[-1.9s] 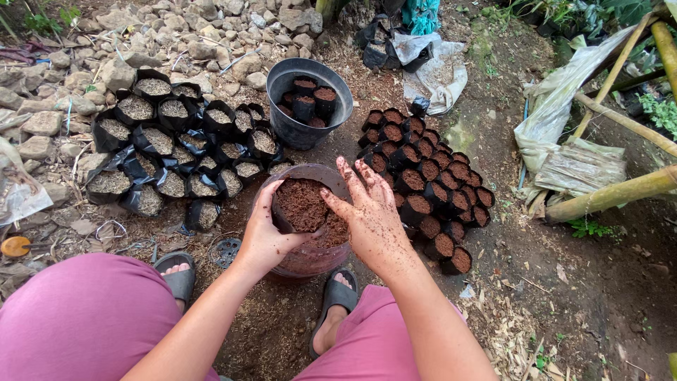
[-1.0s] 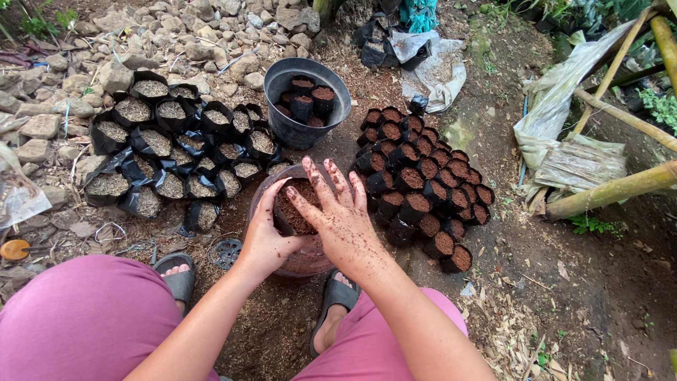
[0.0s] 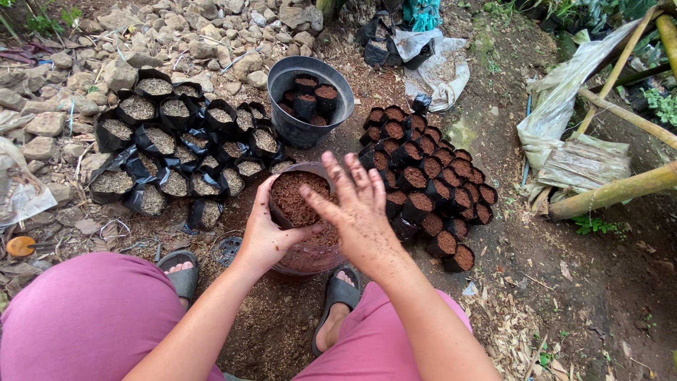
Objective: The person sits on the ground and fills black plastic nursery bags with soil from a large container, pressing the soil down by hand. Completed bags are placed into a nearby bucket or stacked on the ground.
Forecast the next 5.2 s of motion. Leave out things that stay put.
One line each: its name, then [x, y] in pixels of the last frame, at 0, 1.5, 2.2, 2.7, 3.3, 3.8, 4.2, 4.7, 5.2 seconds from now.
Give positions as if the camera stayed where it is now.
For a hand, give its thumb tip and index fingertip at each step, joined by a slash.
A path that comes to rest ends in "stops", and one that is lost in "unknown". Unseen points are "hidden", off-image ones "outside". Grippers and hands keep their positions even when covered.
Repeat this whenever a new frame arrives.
black nursery bag of brown soil: [297, 200] [283, 188] [290, 191] [292, 192] [292, 199] [290, 197] [291, 196] [294, 201] [299, 208]
left hand: [317, 231]/[284, 176] [309, 217]/[264, 164] [313, 221]/[270, 166] [315, 222]/[272, 168] [316, 225]/[274, 176] [317, 217]/[269, 178] [315, 215]/[269, 178] [318, 224]/[273, 180] [316, 234]/[284, 183]
right hand: [344, 225]/[303, 193] [307, 189]/[305, 179] [298, 285]/[307, 249] [340, 227]/[318, 217] [352, 222]/[321, 187] [328, 227]/[316, 185] [330, 232]/[316, 192] [333, 215]/[319, 182] [332, 221]/[308, 185]

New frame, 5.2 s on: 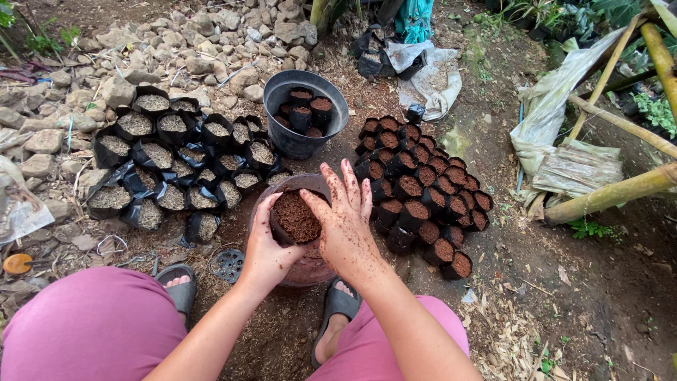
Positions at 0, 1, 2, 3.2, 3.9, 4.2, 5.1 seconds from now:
black nursery bag of brown soil: [296, 217] [298, 218] [319, 239] [286, 207] [290, 217] [293, 220] [287, 213]
left hand: [313, 243]/[281, 193] [316, 252]/[295, 191] [325, 277]/[311, 205] [309, 231]/[266, 181] [314, 241]/[278, 188] [316, 243]/[282, 189] [305, 241]/[277, 185]
right hand: [328, 229]/[304, 194] [326, 246]/[286, 224] [320, 221]/[314, 207] [326, 210]/[326, 202] [318, 217]/[296, 193] [319, 218]/[287, 201] [306, 242]/[272, 230]

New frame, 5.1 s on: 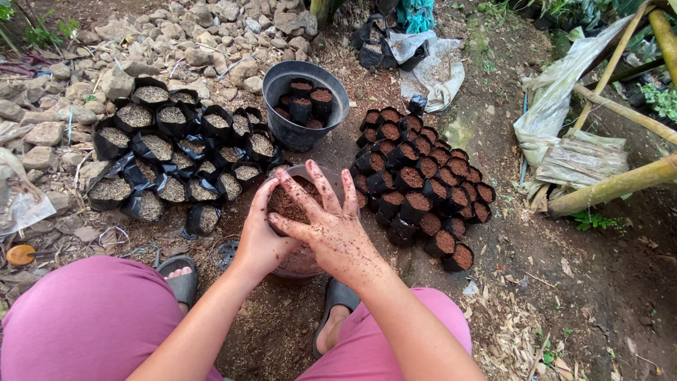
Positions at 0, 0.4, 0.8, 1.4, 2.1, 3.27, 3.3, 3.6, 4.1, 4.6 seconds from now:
black nursery bag of brown soil: [290, 206] [290, 206] [290, 207] [293, 205] [296, 210] [298, 221] [298, 221] [297, 222] [291, 216] [288, 214]
left hand: [308, 234]/[279, 178] [309, 235]/[281, 179] [308, 235]/[282, 180] [313, 231]/[277, 179] [319, 239]/[279, 184] [259, 205]/[296, 202] [259, 205]/[296, 201] [258, 204]/[297, 198] [259, 199]/[293, 195] [249, 196]/[288, 189]
right hand: [309, 235]/[275, 223] [314, 233]/[281, 213] [312, 238]/[275, 219] [329, 220]/[294, 194] [317, 192]/[314, 187] [339, 222]/[303, 195] [338, 223]/[301, 195] [334, 224]/[297, 197] [319, 243]/[275, 223] [333, 245]/[286, 223]

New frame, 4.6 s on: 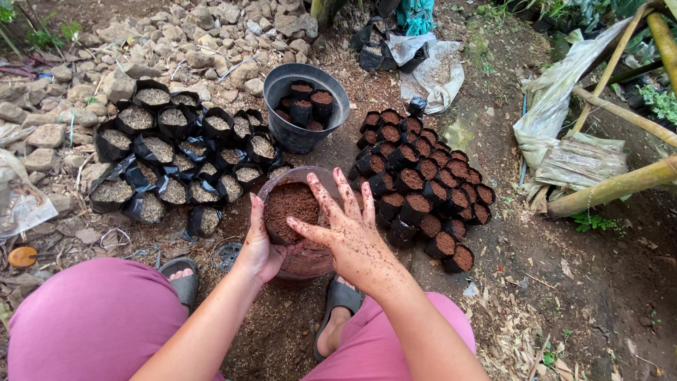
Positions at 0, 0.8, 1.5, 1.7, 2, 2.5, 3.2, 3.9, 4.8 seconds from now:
left hand: [251, 197]/[289, 190] [251, 204]/[281, 189] [262, 205]/[293, 200] [261, 204]/[295, 201] [259, 203]/[294, 197] [254, 201]/[287, 196] [248, 197]/[285, 195] [241, 194]/[285, 193] [253, 195]/[291, 192]
right hand: [334, 246]/[288, 224] [335, 223]/[306, 193] [299, 204]/[300, 191] [285, 210]/[288, 195] [289, 197]/[295, 191] [321, 225]/[287, 202] [328, 230]/[283, 221] [296, 223]/[289, 209] [325, 196]/[319, 182]

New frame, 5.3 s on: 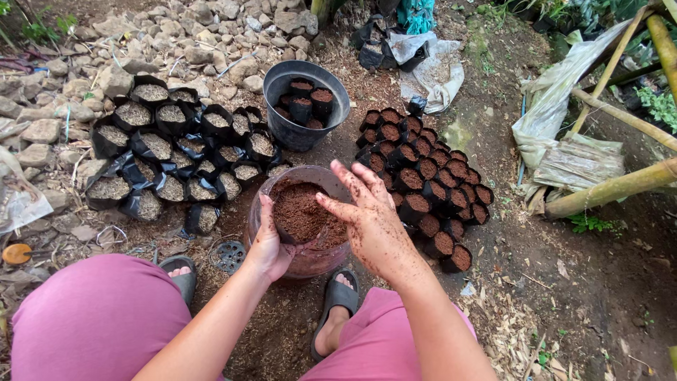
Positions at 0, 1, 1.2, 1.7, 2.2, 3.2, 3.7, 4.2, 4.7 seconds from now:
left hand: [261, 198]/[299, 195] [261, 198]/[291, 193] [262, 198]/[294, 193] [260, 197]/[298, 194] [261, 199]/[295, 192] [265, 200]/[299, 197] [259, 201]/[280, 187] [260, 199]/[285, 189] [252, 197]/[290, 189]
right hand: [352, 222]/[313, 202] [334, 245]/[291, 227] [327, 238]/[287, 219] [349, 235]/[300, 209] [350, 228]/[313, 199] [339, 222]/[300, 195] [334, 229]/[315, 199] [330, 228]/[297, 197] [328, 247]/[287, 220]

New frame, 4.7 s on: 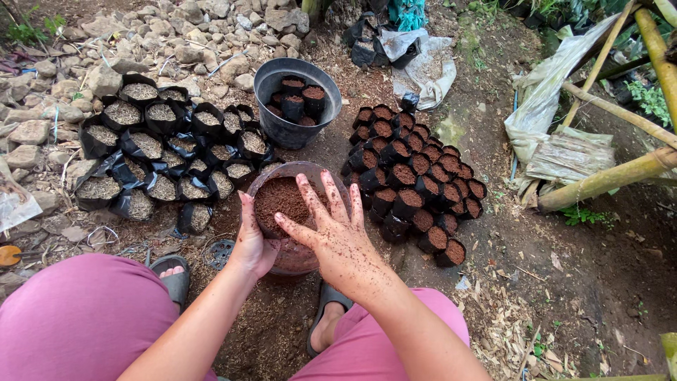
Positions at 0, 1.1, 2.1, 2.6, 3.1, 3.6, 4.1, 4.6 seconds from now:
black nursery bag of brown soil: [281, 206] [289, 215] [302, 204] [310, 191] [317, 189] [327, 191] [400, 212] [368, 222]
black nursery bag of rice husks: [194, 218] [194, 218] [194, 218] [203, 209] [205, 205] [288, 164] [350, 196] [357, 158]
left hand: [241, 195]/[281, 187] [248, 199]/[283, 193] [203, 220]/[177, 230] [199, 223]/[186, 236] [181, 214]/[189, 223] [215, 170]/[218, 183] [297, 206]/[300, 213] [302, 205]/[304, 190]
right hand: [318, 244]/[276, 218] [303, 198]/[297, 187] [316, 179]/[307, 177] [327, 170]/[316, 170] [334, 165]/[323, 165] [349, 170]/[339, 170] [425, 200]/[414, 202] [380, 225]/[382, 218]

